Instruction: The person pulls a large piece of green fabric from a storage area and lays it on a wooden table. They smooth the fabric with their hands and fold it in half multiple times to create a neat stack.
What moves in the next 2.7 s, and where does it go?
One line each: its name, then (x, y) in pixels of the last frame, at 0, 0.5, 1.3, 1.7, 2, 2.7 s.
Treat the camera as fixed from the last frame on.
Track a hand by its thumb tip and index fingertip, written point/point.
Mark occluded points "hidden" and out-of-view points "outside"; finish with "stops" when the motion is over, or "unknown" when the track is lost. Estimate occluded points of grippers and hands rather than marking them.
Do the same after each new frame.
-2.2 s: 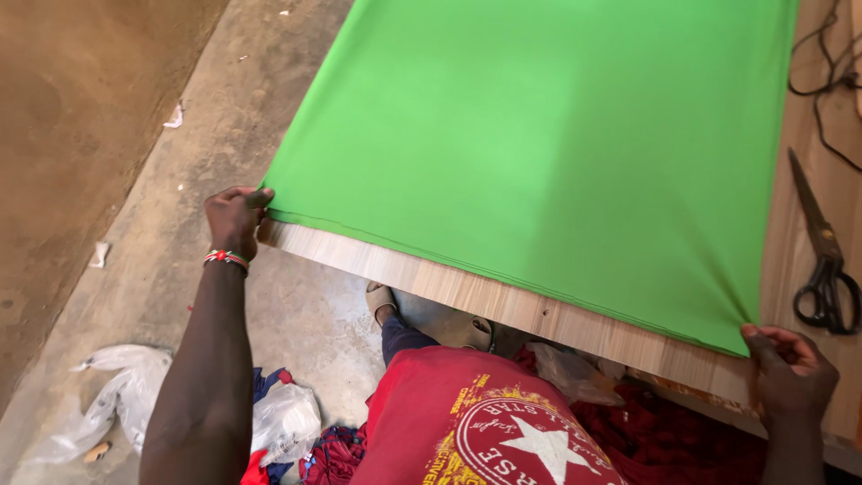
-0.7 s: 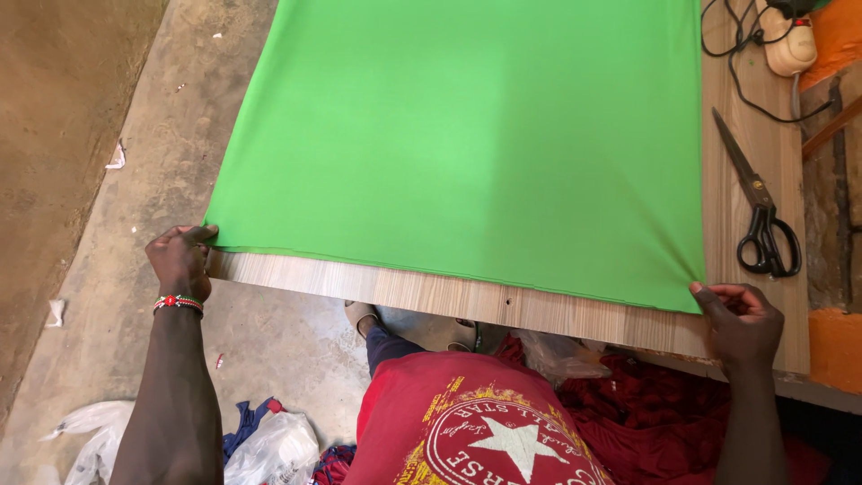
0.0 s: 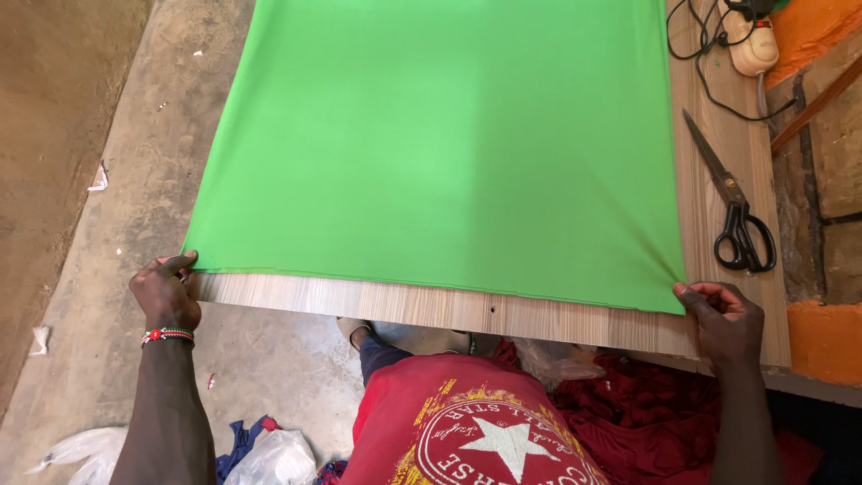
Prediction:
green fabric: (451, 145) (450, 146) (458, 138) (459, 125) (456, 97) (456, 71)
left hand: (195, 253)/(177, 268) (195, 256)/(173, 270) (191, 250)/(199, 266) (187, 252)/(184, 246) (342, 124)/(340, 109) (673, 197)/(679, 162)
right hand: (680, 289)/(688, 292) (682, 292)/(690, 293) (685, 290)/(692, 298) (683, 291)/(688, 303) (682, 292)/(683, 299) (699, 280)/(689, 275)

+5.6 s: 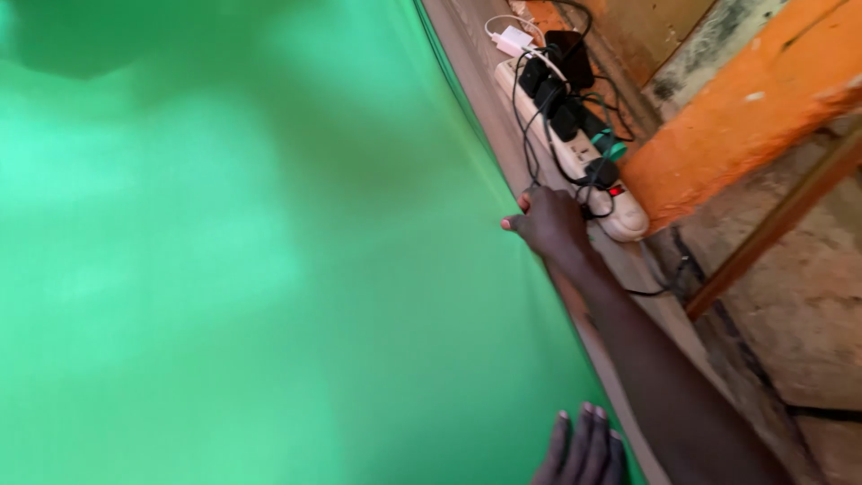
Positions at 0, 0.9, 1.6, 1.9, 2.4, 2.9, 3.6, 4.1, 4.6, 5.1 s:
green fabric: (269, 269) (286, 421) (286, 380) (284, 421) outside outside outside (251, 438) (259, 311) (254, 260)
left hand: (616, 451)/(613, 436) outside/(652, 467) outside/(653, 470) outside/(662, 482) outside outside outside outside (560, 392)/(557, 388) (510, 210)/(511, 211)
right hand: (501, 224)/(529, 223) (556, 352)/(584, 348) (589, 379)/(610, 399) (601, 412)/(622, 429) (633, 462)/(646, 471) outside outside (496, 459)/(503, 396) (543, 395)/(548, 329) (523, 388)/(546, 322)

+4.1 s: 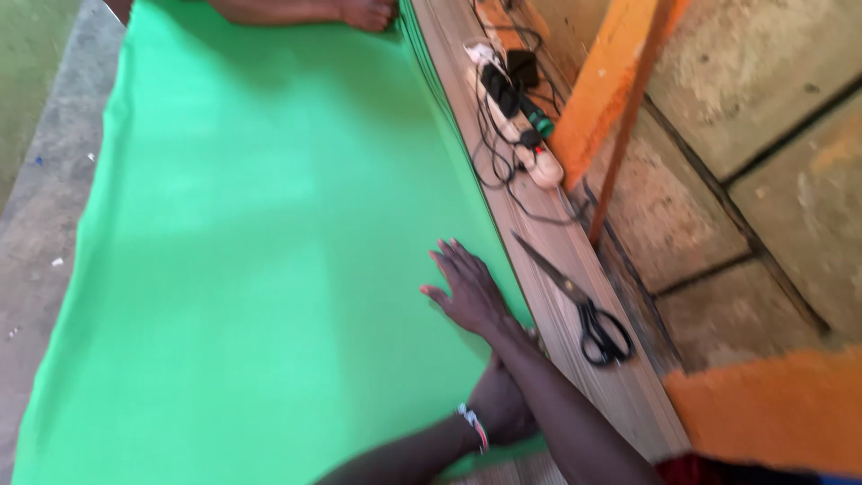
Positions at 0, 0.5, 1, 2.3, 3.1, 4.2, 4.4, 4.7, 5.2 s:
green fabric: (276, 242) (287, 191) (287, 163) (297, 145) (297, 153) (296, 155) (294, 159) (297, 157) (299, 153)
left hand: (553, 417)/(546, 364) (475, 264)/(475, 264) (458, 158)/(458, 159) (437, 117)/(442, 120) (465, 199)/(477, 194) (431, 127)/(443, 123) (430, 128)/(442, 125) (441, 146)/(451, 141) (455, 176)/(464, 169)
right hand: (423, 287)/(432, 253) (466, 269)/(467, 219) (449, 257)/(466, 215) stops

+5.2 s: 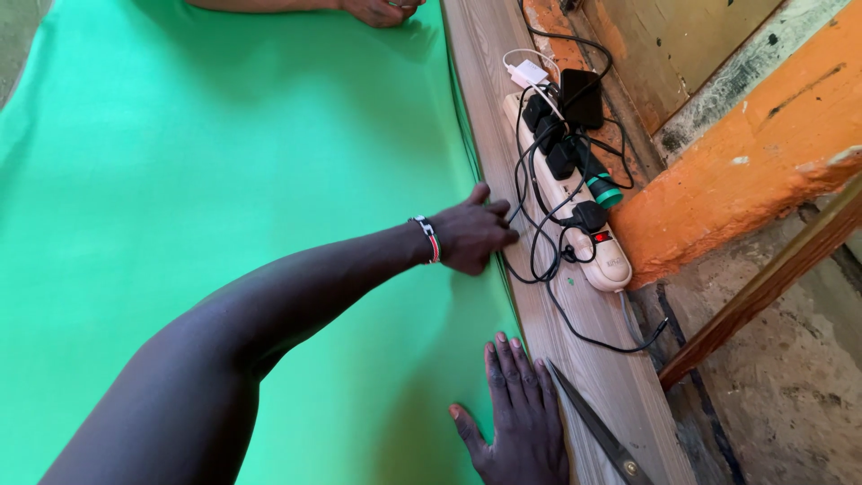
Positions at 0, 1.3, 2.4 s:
green fabric: (249, 222) (241, 230) (270, 206)
left hand: (480, 256)/(493, 244) (462, 187)/(474, 190) (502, 161)/(470, 117)
right hand: (453, 406)/(489, 347) (500, 396)/(514, 369) (504, 394)/(516, 367)

